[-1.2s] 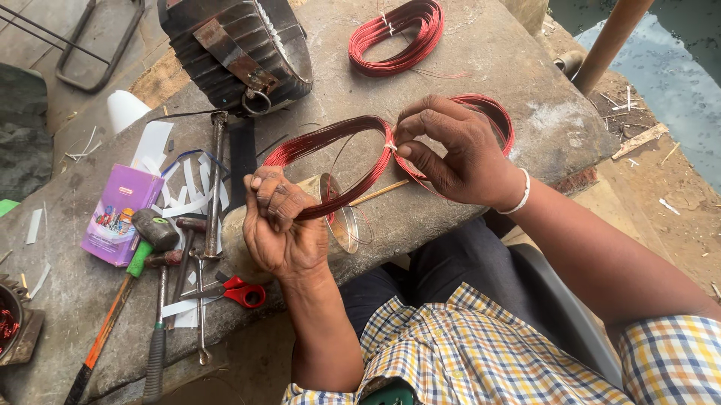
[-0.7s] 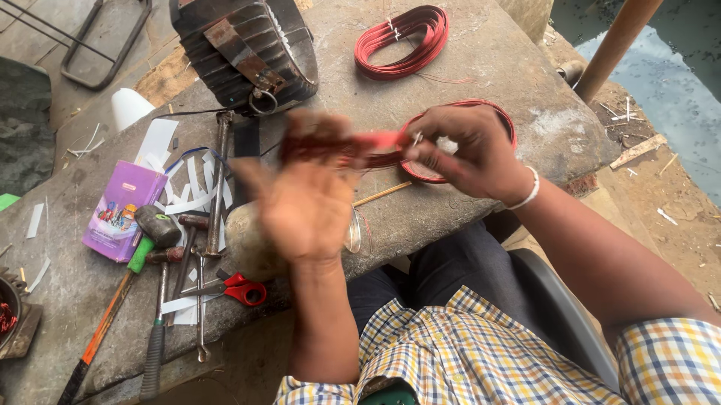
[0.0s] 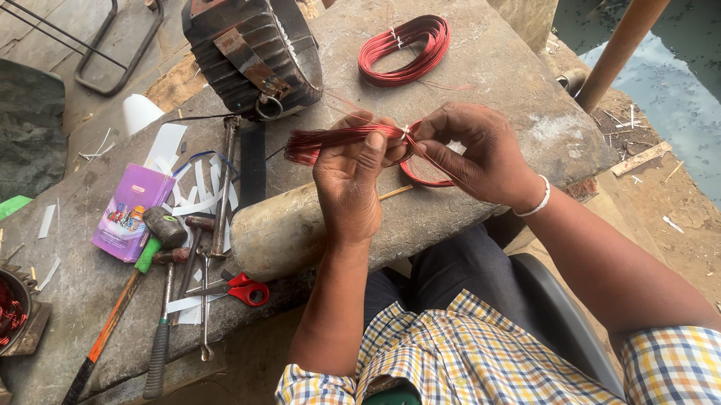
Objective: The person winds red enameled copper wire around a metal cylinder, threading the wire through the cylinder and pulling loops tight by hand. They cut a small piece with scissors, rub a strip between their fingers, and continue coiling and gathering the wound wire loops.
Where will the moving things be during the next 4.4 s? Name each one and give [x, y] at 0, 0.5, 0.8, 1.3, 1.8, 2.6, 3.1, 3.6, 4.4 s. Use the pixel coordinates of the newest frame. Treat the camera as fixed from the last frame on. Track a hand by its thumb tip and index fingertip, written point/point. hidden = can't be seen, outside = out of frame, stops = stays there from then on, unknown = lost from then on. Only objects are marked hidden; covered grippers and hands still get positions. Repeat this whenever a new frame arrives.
red copper wire coil: [347, 144] [349, 154] [355, 157] [356, 154] [394, 150] [426, 176] hidden hidden [365, 288]
left hand: [374, 140]/[372, 121] [395, 140]/[395, 129] [401, 144]/[403, 133] [414, 153]/[417, 146] [318, 153]/[351, 154] [470, 244]/[440, 171] [477, 203]/[461, 173] unknown
right hand: [419, 151]/[421, 142] [424, 149]/[422, 146] [428, 147]/[446, 124] [434, 165]/[430, 153] [456, 181]/[440, 170] [436, 243]/[443, 112] [414, 269]/[410, 176] [392, 269]/[386, 201] [472, 243]/[423, 244]

